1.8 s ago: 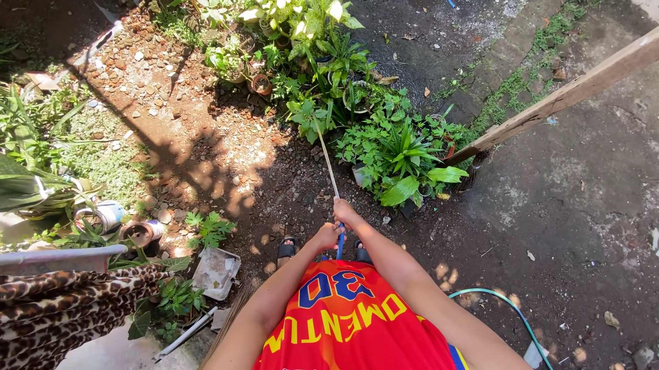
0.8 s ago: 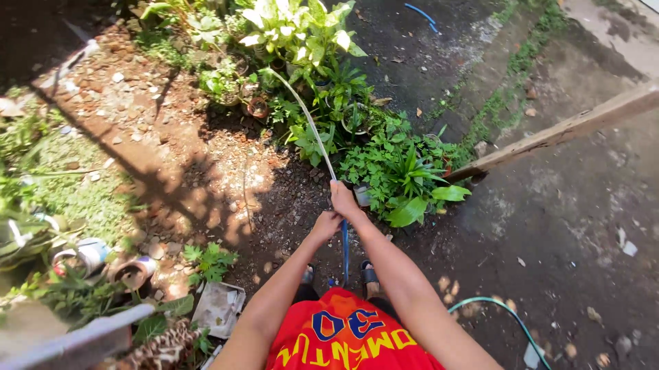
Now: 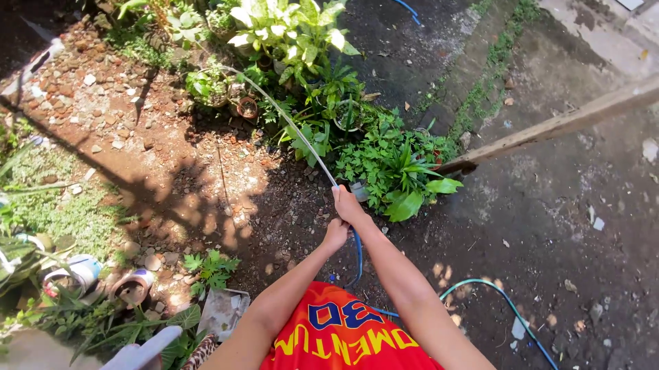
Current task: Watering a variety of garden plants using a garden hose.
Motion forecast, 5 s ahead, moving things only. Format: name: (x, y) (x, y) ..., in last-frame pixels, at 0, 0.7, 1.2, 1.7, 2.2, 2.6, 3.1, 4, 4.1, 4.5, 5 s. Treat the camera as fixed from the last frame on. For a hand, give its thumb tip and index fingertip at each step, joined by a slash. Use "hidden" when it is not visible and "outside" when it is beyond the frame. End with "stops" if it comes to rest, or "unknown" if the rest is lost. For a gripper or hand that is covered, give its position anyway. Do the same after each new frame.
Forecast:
blue garden hose: (358, 245) (380, 242) (387, 236) (360, 225) (342, 226) (338, 212) (332, 217) (340, 228) (343, 229) (349, 230) (349, 219)
left hand: (349, 218)/(353, 225) (369, 218)/(374, 224) (373, 208)/(378, 215) (344, 202)/(346, 204) (326, 202)/(331, 209) (300, 176)/(299, 172) (309, 171)/(312, 175) (315, 185)/(325, 193) (319, 186)/(329, 195) (325, 185)/(336, 196) (331, 169)/(340, 176)
right hand: (333, 188)/(337, 194) (349, 193)/(351, 197) (350, 184)/(352, 187) (324, 176)/(327, 180) (312, 178)/(306, 181) (307, 164)/(304, 171) (300, 173)/(302, 179) (310, 189)/(313, 193) (314, 190)/(317, 194) (321, 187)/(324, 195) (327, 170)/(326, 175)

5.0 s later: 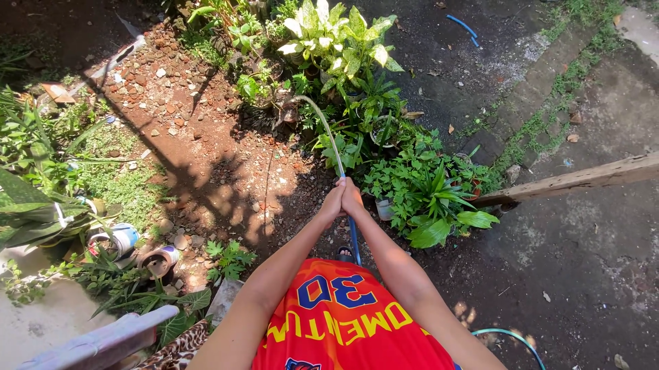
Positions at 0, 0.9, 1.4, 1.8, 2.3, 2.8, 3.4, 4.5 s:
blue garden hose: (353, 232) (353, 222) (355, 223) (358, 229) (358, 223) (358, 217) (361, 221) (380, 234)
left hand: (342, 181)/(352, 188) (344, 173)/(353, 178) (344, 173)/(349, 179) (317, 167)/(292, 156) (326, 342)/(277, 328) (373, 260)/(346, 240) (269, 258)/(273, 261) (271, 275)/(268, 275)
right hand: (340, 180)/(339, 185) (342, 170)/(340, 174) (341, 172)/(339, 176) (346, 172)/(343, 178) (347, 169)/(343, 174) (351, 168)/(346, 174) (351, 168)/(347, 174) (358, 185)/(356, 193)

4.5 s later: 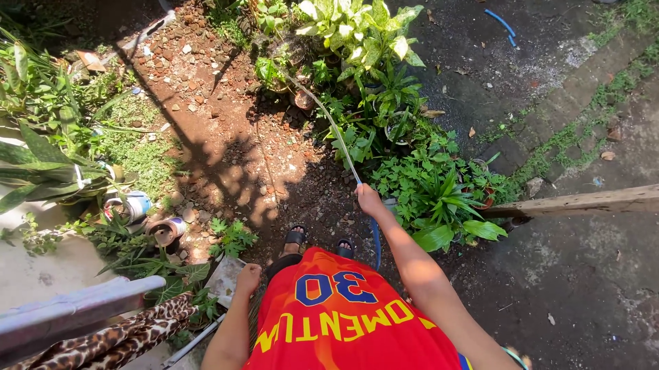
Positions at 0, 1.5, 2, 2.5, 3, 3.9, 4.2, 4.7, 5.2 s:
blue garden hose: (376, 236) (390, 252) (387, 243) (372, 224) (363, 226) (359, 226) (356, 225) (359, 219) (359, 202)
left hand: (263, 262)/(260, 262) (250, 252)/(249, 252) (244, 254)/(243, 254) (251, 251)/(251, 251) (267, 237)/(268, 236) outside/(209, 338) outside/(219, 334) (271, 209)/(274, 220) (260, 279)/(259, 289)
right hand: (359, 184)/(357, 192) (376, 202)/(378, 207) (397, 187)/(396, 195) (372, 165)/(368, 170) (360, 168)/(356, 175) (353, 168)/(348, 175) (348, 167)/(344, 173) (344, 160)/(340, 167) (339, 144)/(337, 153)

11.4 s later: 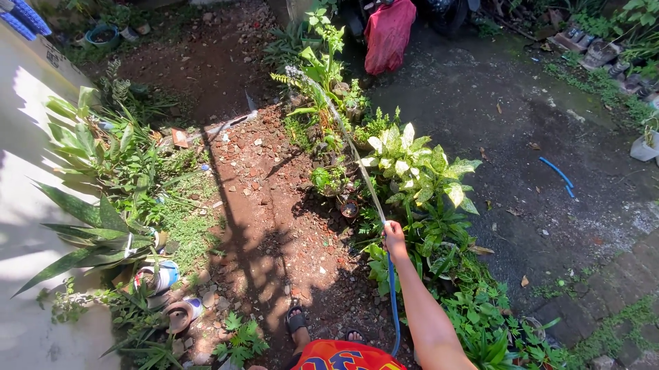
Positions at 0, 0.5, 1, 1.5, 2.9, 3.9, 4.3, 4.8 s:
blue garden hose: (392, 283) (393, 285) (397, 295) (401, 300) (405, 305) (408, 310) (412, 313) (413, 316)
right hand: (385, 223)/(383, 224) (387, 225)/(386, 225) (389, 235)/(388, 236) (392, 238)/(392, 240) (404, 243)/(403, 245) (409, 247)/(408, 249) (415, 252)/(414, 254) (416, 255)/(416, 257)

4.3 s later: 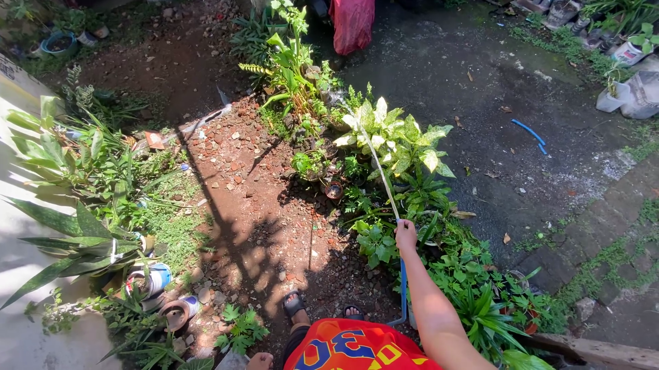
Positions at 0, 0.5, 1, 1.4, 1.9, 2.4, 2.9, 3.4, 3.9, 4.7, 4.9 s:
blue garden hose: (404, 277) (405, 280) (382, 268) (371, 283) (384, 283) (394, 282) (397, 279) (397, 280) (387, 278) (372, 258) (368, 259)
left hand: (276, 349)/(273, 354) (275, 349)/(276, 351) (274, 343)/(274, 345) (278, 338)/(279, 340) (280, 336)/(280, 338) (277, 340)/(276, 343) stops
right hand: (400, 219)/(400, 221) (402, 222)/(402, 224) (376, 206)/(376, 208) (365, 226)/(364, 229) (375, 224)/(375, 227) (383, 224)/(384, 227) (388, 225)/(387, 227) (403, 227)/(401, 229) (375, 222)/(376, 224) (363, 197)/(362, 199) (358, 198)/(358, 201)

